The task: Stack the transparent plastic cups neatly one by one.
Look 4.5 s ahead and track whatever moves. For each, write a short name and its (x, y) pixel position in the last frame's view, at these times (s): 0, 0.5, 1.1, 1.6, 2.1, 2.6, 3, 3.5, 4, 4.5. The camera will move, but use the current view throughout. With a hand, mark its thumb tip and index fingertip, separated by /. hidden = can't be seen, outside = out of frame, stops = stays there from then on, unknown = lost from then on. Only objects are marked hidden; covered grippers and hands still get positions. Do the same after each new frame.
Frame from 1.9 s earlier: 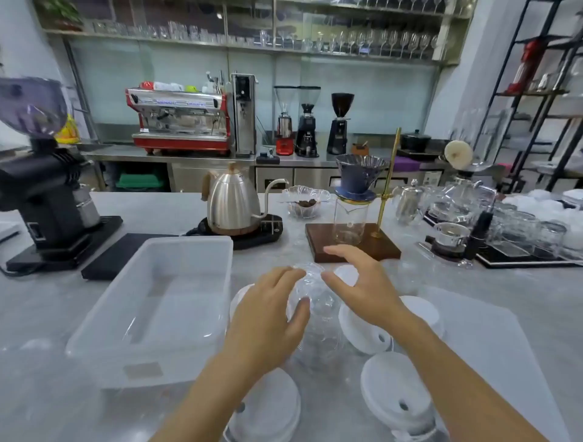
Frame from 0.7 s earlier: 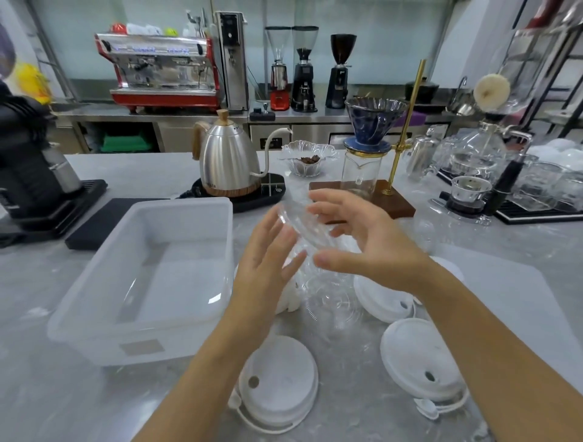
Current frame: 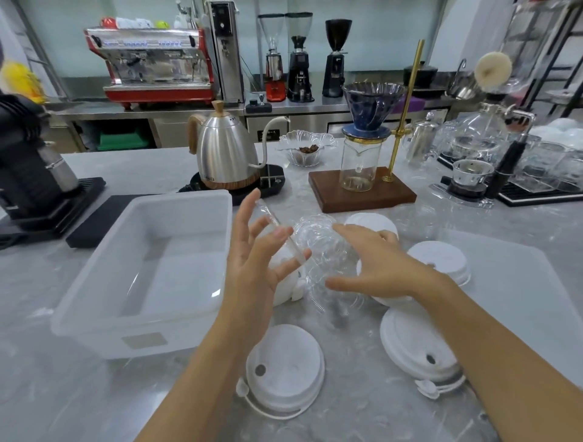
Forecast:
stack of clear plastic dome lids: (279, 233) (285, 235) (307, 243) (307, 247) (288, 236) (284, 234) (289, 236) (311, 241) (276, 235) (274, 233)
clear plastic dome lid: (335, 260) (344, 209) (313, 245) (312, 249) hidden hidden hidden hidden hidden hidden
clear plastic dome lid: hidden hidden hidden hidden (332, 284) (332, 278) (334, 229) (317, 243) hidden hidden
clear plastic dome lid: hidden hidden hidden hidden hidden hidden hidden hidden (328, 257) (343, 227)
left hand: (289, 231)/(268, 187) (297, 234)/(273, 188) (326, 261)/(301, 203) (325, 259)/(302, 205) (303, 238)/(276, 197) (297, 235)/(269, 196) (304, 243)/(279, 196) (334, 269)/(303, 206) (299, 238)/(274, 196) (294, 235)/(271, 194)
right hand: (323, 280)/(330, 222) (332, 234)/(348, 181) (315, 284)/(307, 210) (315, 290)/(307, 212) (331, 312)/(313, 236) (335, 314)/(310, 245) (337, 262)/(333, 193) (321, 283)/(310, 213) (326, 288)/(328, 222) (327, 253)/(338, 196)

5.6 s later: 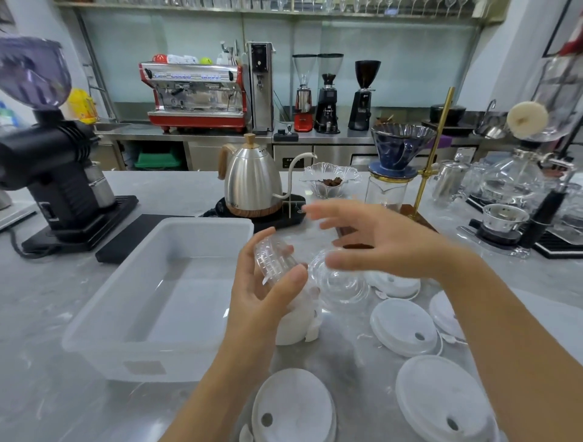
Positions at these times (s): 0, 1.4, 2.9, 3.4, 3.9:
left hand: (309, 272)/(281, 229) (323, 278)/(291, 234) (310, 269)/(284, 227) (310, 273)/(283, 225) (303, 267)/(284, 227)
right hand: (320, 263)/(301, 207) (320, 310)/(281, 227) (307, 315)/(274, 215) (306, 314)/(272, 225) (299, 309)/(271, 223)

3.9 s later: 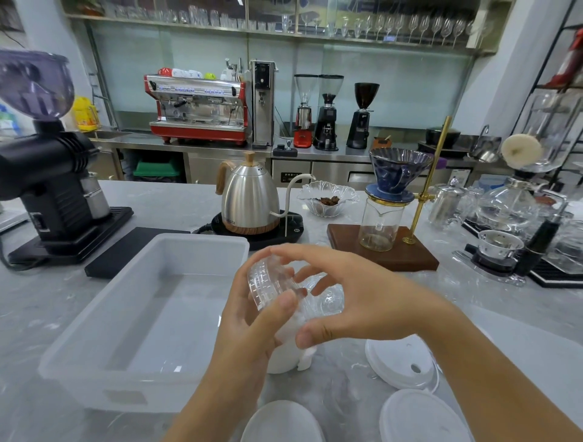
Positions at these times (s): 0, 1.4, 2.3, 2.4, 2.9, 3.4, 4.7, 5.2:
clear plastic dome lid: hidden (333, 255) (293, 288) (293, 289) hidden hidden hidden hidden
clear plastic dome lid: hidden (328, 302) (328, 302) (328, 302) (328, 302) (326, 295) (293, 289) (286, 294)
left hand: (298, 299)/(280, 252) (296, 298)/(271, 246) (313, 306)/(283, 254) (313, 307)/(283, 255) (309, 309)/(282, 252) (305, 306)/(278, 251) (303, 298)/(276, 251) (306, 304)/(279, 252)
right hand: (293, 340)/(267, 248) (332, 297)/(318, 220) (309, 337)/(275, 252) (307, 338)/(273, 254) (297, 331)/(277, 232) (325, 326)/(319, 262) (309, 332)/(283, 249) (300, 332)/(274, 251)

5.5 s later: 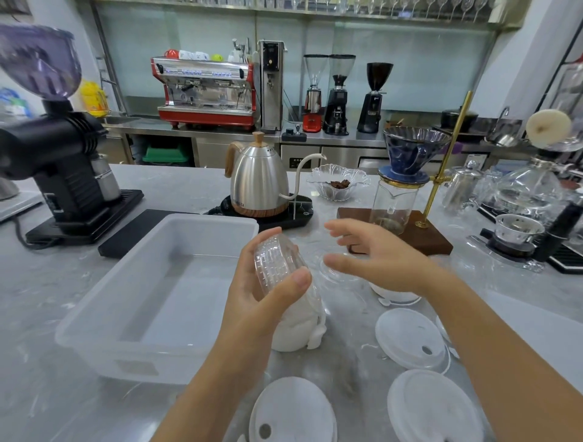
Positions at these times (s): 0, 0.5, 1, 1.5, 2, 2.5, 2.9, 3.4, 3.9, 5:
clear plastic dome lid: (341, 273) (338, 280) (345, 235) (329, 250) hidden hidden hidden hidden hidden hidden
clear plastic dome lid: hidden hidden hidden hidden (353, 331) (343, 343) (353, 281) (354, 234) (344, 255) (311, 270)
right hand: (320, 261)/(320, 222) (326, 301)/(326, 264) (341, 273)/(334, 200) (331, 294)/(313, 221) (362, 369)/(336, 299) (337, 378)/(326, 317) (357, 281)/(355, 275) (371, 226)/(358, 213) (348, 254)/(346, 250) (306, 261)/(287, 232)

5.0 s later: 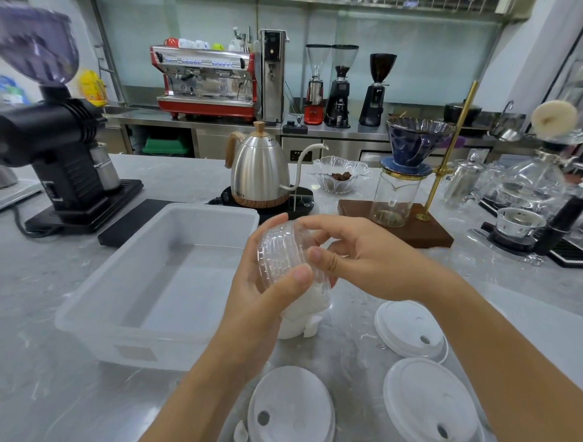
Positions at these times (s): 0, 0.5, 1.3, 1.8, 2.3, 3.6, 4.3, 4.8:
stack of clear plastic dome lids: (290, 261) (288, 262) (281, 262) (294, 266) (302, 276) (307, 278) (285, 266) (291, 265)
short stack of clear plastic dome lids: (455, 269) (455, 269) (455, 269) (455, 269) (455, 269) (439, 203) (321, 243) (317, 254)
left hand: (319, 269)/(289, 222) (321, 271)/(295, 230) (308, 266)/(289, 231) (321, 276)/(297, 233) (324, 286)/(325, 252) (317, 281)/(330, 251) (308, 247)/(320, 228) (305, 252)/(311, 226)
right hand: (307, 250)/(288, 222) (301, 255)/(277, 219) (298, 294)/(279, 216) (425, 208)/(406, 171) (442, 257)/(451, 225) (411, 226)/(413, 168) (314, 288)/(296, 201) (309, 302)/(290, 210)

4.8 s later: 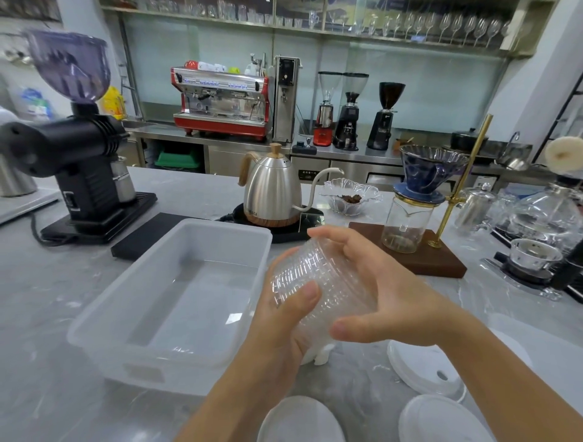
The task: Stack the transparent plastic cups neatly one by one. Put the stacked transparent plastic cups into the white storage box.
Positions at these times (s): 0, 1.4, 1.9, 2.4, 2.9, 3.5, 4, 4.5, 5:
stack of clear plastic dome lids: (310, 290) (304, 291) (327, 297) (245, 203) (198, 236) (196, 257) (199, 270) stops
short stack of clear plastic dome lids: (342, 283) (333, 290) (356, 296) hidden hidden hidden hidden hidden hidden
left hand: (329, 279)/(328, 251) (330, 289)/(312, 246) (343, 294)/(313, 232) (224, 180)/(249, 197) (196, 227)/(193, 242) (180, 255)/(183, 252) (181, 259)/(188, 259) (177, 228)/(169, 250) (308, 256)/(317, 247)
right hand: (327, 331)/(309, 234) (325, 267)/(294, 241) (342, 272)/(308, 247) (256, 176)/(251, 181) (210, 215)/(220, 221) (208, 235)/(224, 242) (209, 250)/(218, 256) (207, 222)/(217, 226) (363, 220)/(360, 216)

